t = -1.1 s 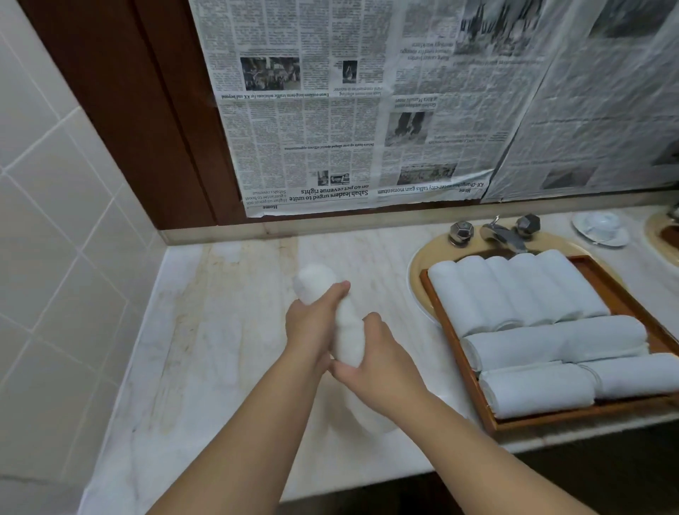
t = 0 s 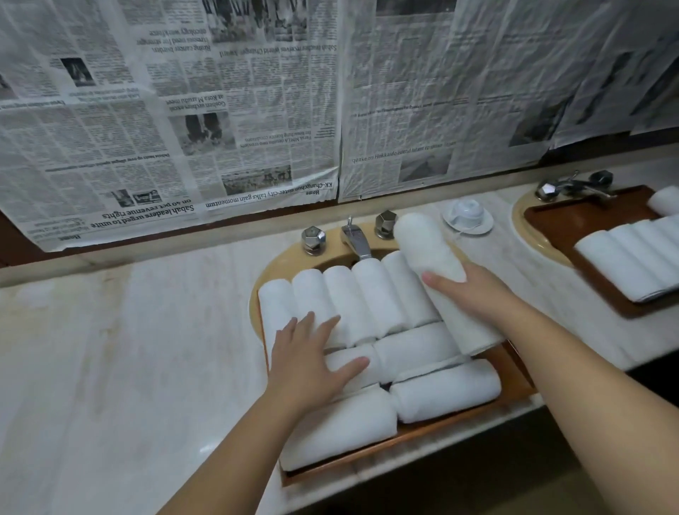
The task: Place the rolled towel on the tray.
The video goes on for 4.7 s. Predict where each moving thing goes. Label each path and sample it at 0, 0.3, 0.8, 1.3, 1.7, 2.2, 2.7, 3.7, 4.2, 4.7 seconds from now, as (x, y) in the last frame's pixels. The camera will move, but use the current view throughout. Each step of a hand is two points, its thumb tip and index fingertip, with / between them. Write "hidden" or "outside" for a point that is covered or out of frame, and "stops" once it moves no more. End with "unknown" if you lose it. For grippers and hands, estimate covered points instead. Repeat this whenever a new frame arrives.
rolled white towel: (446, 285) (474, 297) (463, 305) (467, 306) (464, 313) (405, 319) (272, 329) (58, 323) (10, 318) outside
wooden tray of rolled towels: (387, 356) (387, 356) (387, 356) (387, 356) (392, 354) (328, 384) (194, 426) (60, 446) (34, 435) outside
left hand: (365, 356)/(338, 315) (362, 364)/(342, 329) (361, 363)/(340, 328) (274, 323)/(250, 352) (272, 319)/(276, 359) (171, 369)/(204, 410) outside/(7, 514) outside outside outside
right hand: (422, 270)/(434, 272) (449, 290)/(481, 289) (447, 290)/(470, 296) (464, 281)/(483, 297) (463, 285)/(475, 313) (404, 291)/(418, 310) (261, 298)/(291, 309) (45, 334)/(104, 293) outside/(57, 300) outside

